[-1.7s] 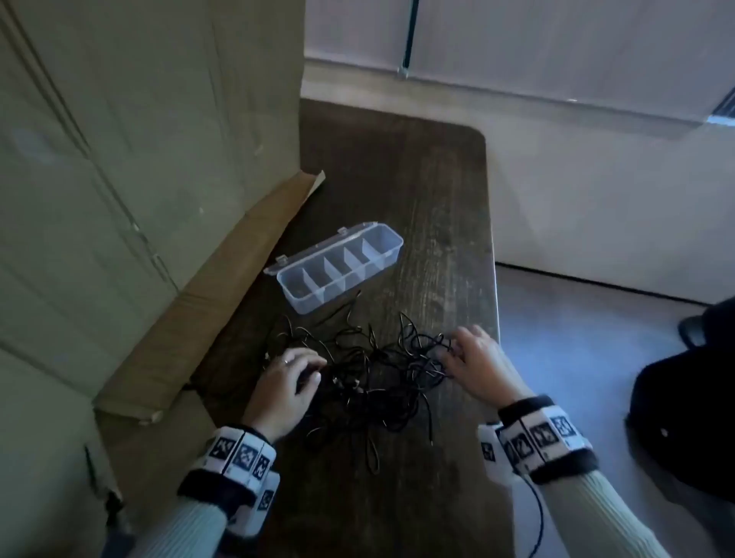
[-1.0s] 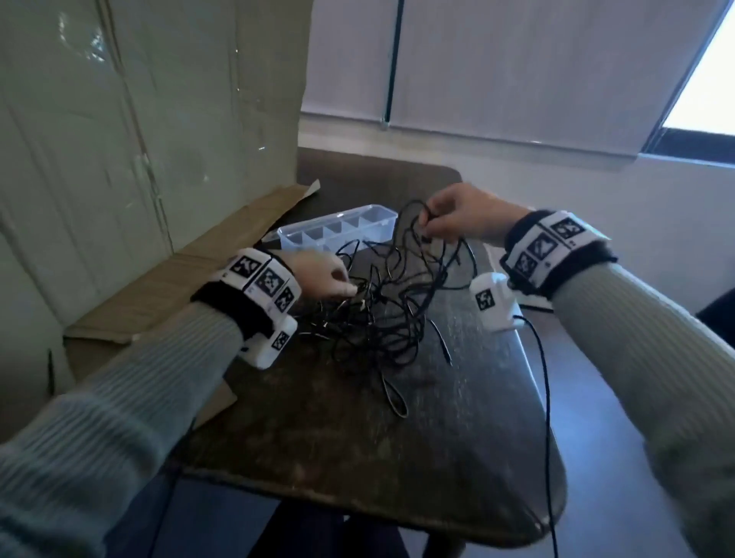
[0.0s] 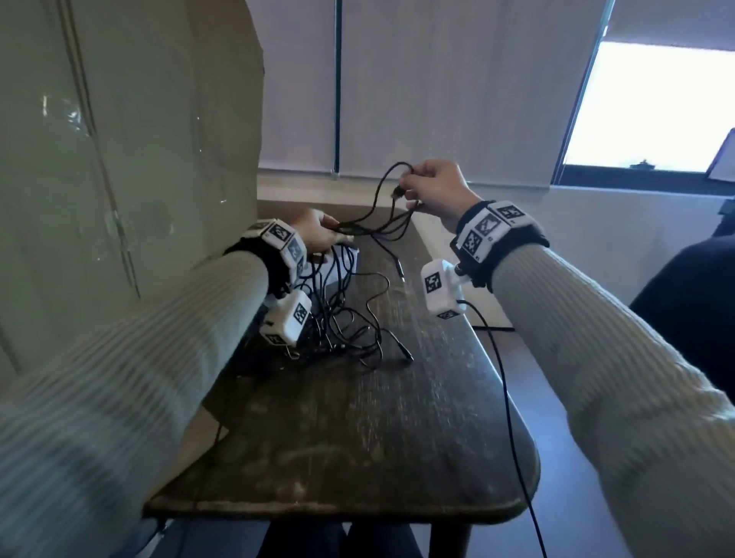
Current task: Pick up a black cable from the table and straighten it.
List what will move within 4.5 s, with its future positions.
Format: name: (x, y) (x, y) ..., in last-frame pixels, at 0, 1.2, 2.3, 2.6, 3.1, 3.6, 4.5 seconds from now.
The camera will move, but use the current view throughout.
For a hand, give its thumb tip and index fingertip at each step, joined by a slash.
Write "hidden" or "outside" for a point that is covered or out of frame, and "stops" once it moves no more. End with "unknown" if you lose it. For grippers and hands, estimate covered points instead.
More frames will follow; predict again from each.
tangled bunch of black cables: (339, 299) (355, 314) (340, 302) (328, 303) (334, 314) (356, 310) (356, 312)
black USB cable: hidden hidden hidden hidden hidden (416, 167) (405, 153)
left hand: (352, 240)/(339, 230) (379, 257)/(365, 245) (342, 229)/(344, 240) (318, 212)/(318, 226) (340, 207)/(316, 186) (398, 252)/(396, 266) (412, 255)/(389, 206)
right hand: (400, 183)/(402, 181) (396, 228)/(391, 239) (419, 153)/(406, 159) (438, 166)/(423, 172) (423, 162)/(406, 168) (431, 129)/(414, 137) (426, 119)/(407, 125)

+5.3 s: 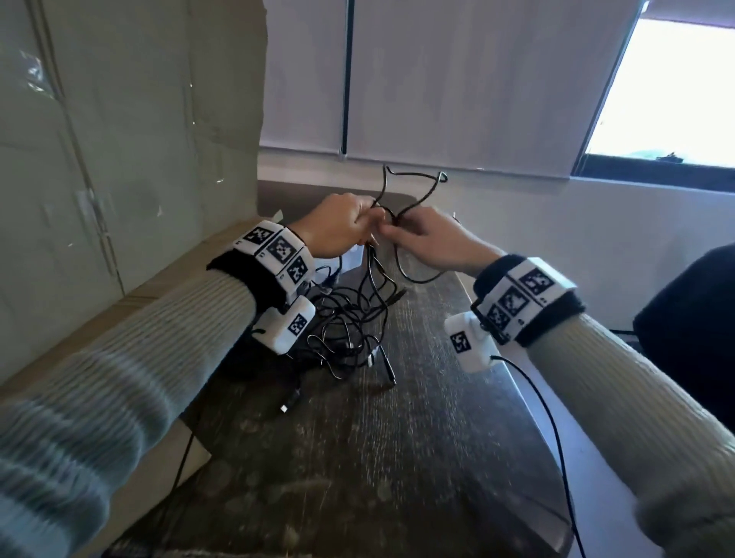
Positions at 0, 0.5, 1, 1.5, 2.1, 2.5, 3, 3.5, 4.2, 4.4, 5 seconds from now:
tangled bunch of black cables: (348, 316) (350, 320) (338, 327) (331, 326) (326, 318) (328, 318) (337, 321) (322, 347) (316, 364) (319, 367) (323, 334)
black USB cable: (411, 213) (415, 220) (440, 178) (525, 169) (415, 255) (462, 210) (420, 267) (490, 214) (401, 285) (402, 289) (400, 294)
left hand: (382, 205)/(377, 227) (392, 222)/(388, 241) (387, 249)/(381, 265) (343, 278)/(339, 300) (365, 244)/(361, 266) (364, 270)/(360, 282) (383, 226)/(379, 237) (352, 309)/(339, 326) (344, 329)/(328, 344) (345, 329)/(333, 342) (352, 266)/(354, 246)
right hand: (374, 225)/(396, 248) (389, 244)/(381, 203) (436, 165)/(439, 185) (528, 132)/(555, 130) (387, 240)/(395, 260) (456, 160)/(452, 176) (380, 277)/(400, 271) (479, 166)/(479, 170) (403, 281)/(416, 285) (403, 291)/(425, 283) (361, 248)/(352, 274)

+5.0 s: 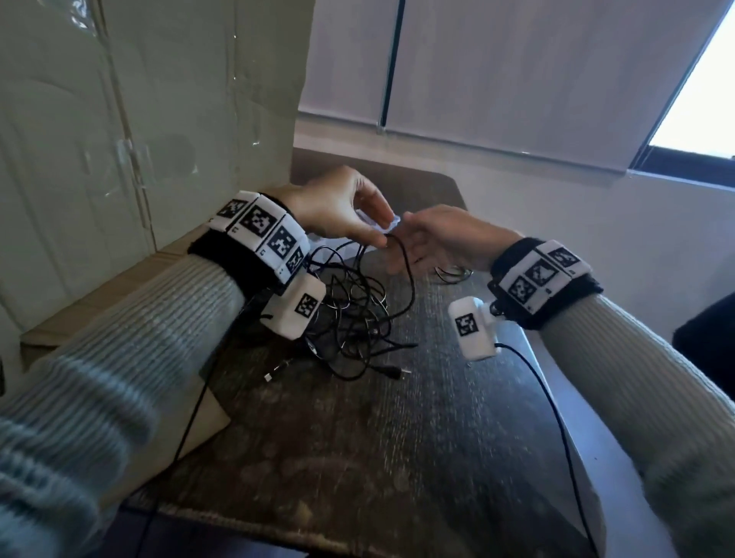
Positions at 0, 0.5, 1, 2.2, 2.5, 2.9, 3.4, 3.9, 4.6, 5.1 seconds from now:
tangled bunch of black cables: (350, 311) (359, 325) (360, 293) (380, 327) (380, 328) (367, 308) (379, 320) (363, 313) (366, 310) (353, 323)
black USB cable: hidden (488, 183) (469, 243) (497, 212) (536, 209) (460, 265) (491, 215) (506, 217) (483, 247) (550, 227)
left hand: (388, 242)/(393, 220) (403, 262)/(403, 282) (422, 190)/(428, 206) (430, 295)/(442, 227) (422, 289)/(432, 292) (456, 208)/(461, 201) (435, 274)/(443, 265) (388, 258)/(378, 283) (393, 274)/(374, 286) (360, 302)/(355, 304)
right hand: (399, 224)/(386, 250) (514, 131)/(520, 143) (428, 228)/(443, 230) (505, 113)/(489, 123) (537, 104)/(525, 119) (405, 247)/(408, 242) (484, 143)/(469, 188) (492, 171)/(469, 200) (458, 204)/(457, 225) (562, 184)/(567, 179)

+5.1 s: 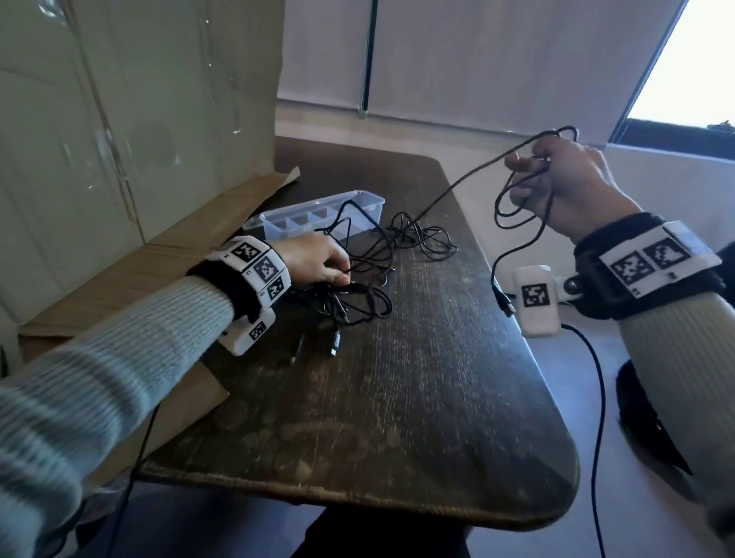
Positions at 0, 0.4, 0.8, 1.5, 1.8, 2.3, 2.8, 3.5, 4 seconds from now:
tangled bunch of black cables: (342, 299) (339, 297) (356, 280) (321, 312) (315, 317) (321, 319) stops
black USB cable: (523, 196) (528, 198) (433, 248) (485, 200) (509, 169) (432, 167) (479, 186) (431, 287) (431, 287)
left hand: (348, 280)/(344, 282) (339, 280)/(339, 282) (372, 250)/(377, 253) (336, 288)/(338, 288) (320, 289)/(315, 294) (389, 151)/(394, 163) (384, 258)/(382, 241) (358, 291)/(344, 291) (358, 288)/(345, 285)
right hand: (533, 154)/(537, 149) (550, 138)/(551, 142) (388, 225)/(394, 234) (465, 169)/(486, 159) (525, 108)/(539, 114) (408, 174)/(412, 171) (457, 163)/(454, 178) (417, 255)/(422, 212) (431, 219)/(427, 219)

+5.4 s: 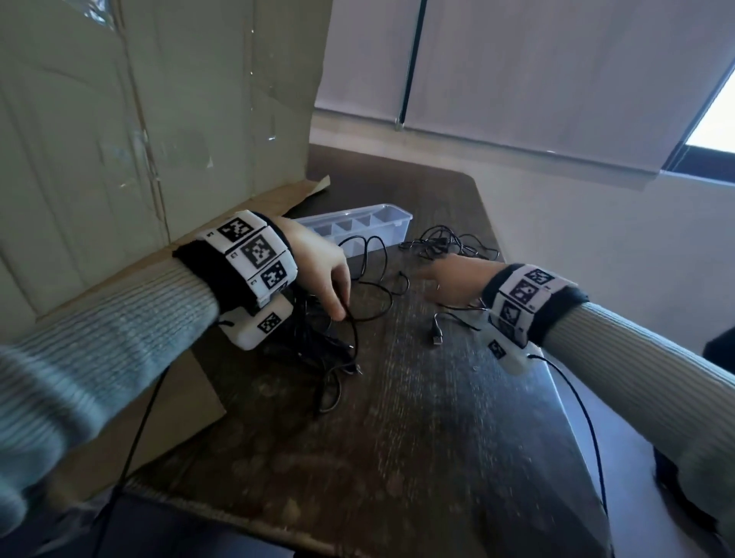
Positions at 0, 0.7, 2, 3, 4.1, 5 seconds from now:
tangled bunch of black cables: (325, 343) (311, 359) (294, 329) (285, 349) (267, 355) (271, 353)
long black cable: hidden (364, 276) (488, 111) (422, 188) (496, 171) (591, 138)
left hand: (348, 314)/(347, 309) (289, 364)/(300, 332) (359, 211)/(364, 179) (415, 203)/(377, 115) (371, 185)/(368, 212) (311, 264)/(298, 291)
right hand: (422, 292)/(410, 280) (381, 297)/(376, 296) (577, 62)/(565, 58) (426, 163)/(409, 184) (504, 118)/(497, 87) (685, 21)/(676, 3)

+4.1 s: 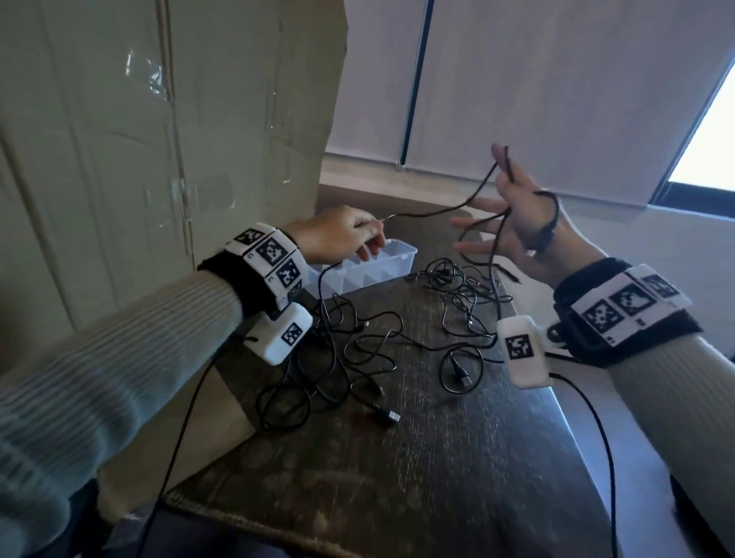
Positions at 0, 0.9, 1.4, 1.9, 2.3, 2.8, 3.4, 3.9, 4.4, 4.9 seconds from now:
tangled bunch of black cables: (312, 368) (299, 375) stops
long black cable: (494, 213) (573, 185) (416, 249) (430, 246) (513, 181) (545, 151) (493, 198) (497, 185) (462, 196) (373, 224)
left hand: (385, 225)/(382, 248) (328, 295)/(316, 320) (403, 178)/(401, 192) (477, 192)/(474, 173) (400, 243)/(398, 231) (412, 341)/(408, 344) (467, 171)/(470, 174) (461, 293)/(455, 278) (368, 164)/(369, 181) (320, 81)/(332, 95)
right hand: (499, 169)/(491, 145) (638, 98)/(631, 82) (414, 225)/(394, 218) (375, 256)/(378, 253) (513, 133)/(496, 137) (571, 97)/(544, 100) (489, 170)/(481, 185) (516, 132)/(499, 145) (484, 178)/(477, 200) (409, 206)/(411, 225)

